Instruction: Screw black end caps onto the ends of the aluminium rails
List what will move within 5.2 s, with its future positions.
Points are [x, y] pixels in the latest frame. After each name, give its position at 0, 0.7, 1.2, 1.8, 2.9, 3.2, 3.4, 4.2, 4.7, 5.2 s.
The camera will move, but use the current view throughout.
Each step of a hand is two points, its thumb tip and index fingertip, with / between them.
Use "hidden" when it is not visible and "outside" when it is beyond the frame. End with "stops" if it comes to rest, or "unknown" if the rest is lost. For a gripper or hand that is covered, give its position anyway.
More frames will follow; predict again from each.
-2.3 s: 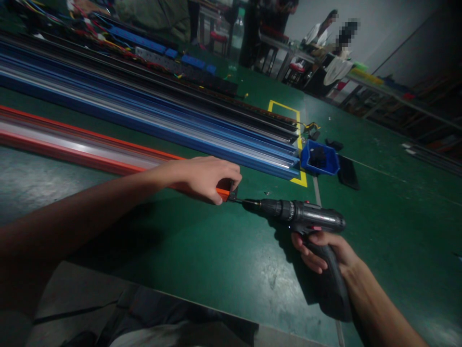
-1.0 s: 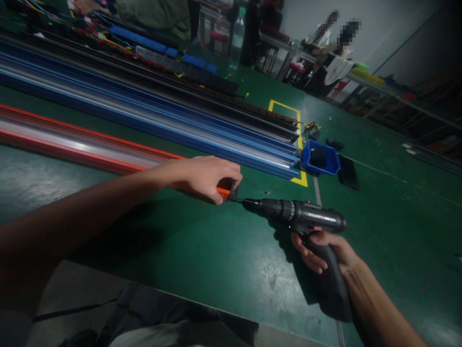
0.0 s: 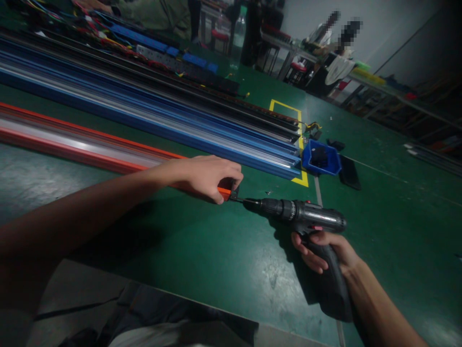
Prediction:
black cordless drill: [313, 230] [313, 230] [313, 230] [312, 231] [312, 230] [312, 230] [312, 230] [311, 230] [317, 231] [353, 216]
left hand: [223, 200]/[230, 191] [222, 200]/[229, 191] [222, 200]/[229, 191] [222, 200]/[229, 191] [222, 200]/[229, 191] [222, 200]/[230, 191] [222, 201]/[230, 191] [222, 200]/[229, 191] [223, 202]/[246, 183] [270, 207]/[271, 190]
right hand: [311, 238]/[298, 242] [312, 239]/[300, 244] [312, 240]/[298, 244] [312, 239]/[300, 244] [311, 239]/[299, 244] [311, 239]/[297, 242] [311, 239]/[298, 243] [311, 238]/[298, 241] [316, 234]/[301, 239] [357, 227]/[340, 216]

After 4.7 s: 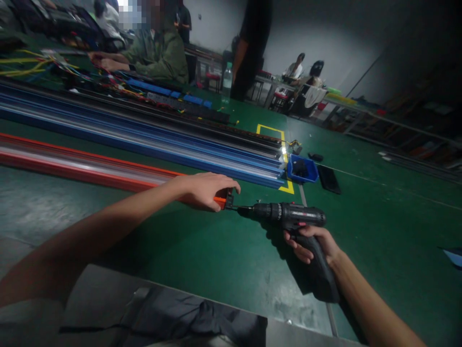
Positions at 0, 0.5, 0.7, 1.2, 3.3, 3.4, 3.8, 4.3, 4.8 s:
black cordless drill: [299, 227] [323, 211] [328, 211] [326, 215] [307, 226] [309, 224] [309, 223] [305, 221] [305, 221]
small metal screw: [259, 200] [262, 205] [263, 208] [266, 215] hidden hidden [232, 169] [241, 177] [241, 178]
left hand: [220, 209]/[239, 193] [259, 211]/[260, 197] [261, 202]/[262, 200] [265, 219]/[270, 220] unknown
right hand: [299, 230]/[287, 236] [327, 220]/[314, 213] [334, 219]/[321, 209] [329, 226]/[314, 216] [305, 227]/[298, 221] [305, 226]/[297, 221] [306, 229]/[294, 224] [304, 230]/[290, 226] [304, 230]/[288, 226]

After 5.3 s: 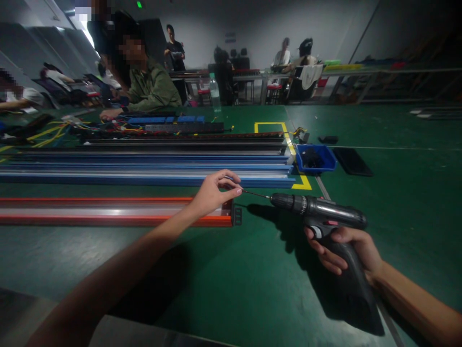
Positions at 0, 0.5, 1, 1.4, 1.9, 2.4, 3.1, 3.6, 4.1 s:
black cordless drill: [331, 226] [331, 225] [324, 225] [322, 221] [323, 223] [320, 220] [315, 209] stops
small metal screw: [242, 189] [243, 195] [237, 203] [236, 202] [237, 202] [236, 202] hidden hidden hidden
left hand: [244, 192]/[238, 183] [236, 184]/[235, 183] [237, 198]/[229, 202] stops
right hand: [333, 238]/[310, 236] [333, 237]/[311, 235] [324, 235]/[306, 235] [321, 232]/[305, 232] [324, 233]/[306, 233] [322, 231]/[304, 232] [316, 215]/[304, 223] [311, 215]/[308, 225] [312, 216]/[308, 226]

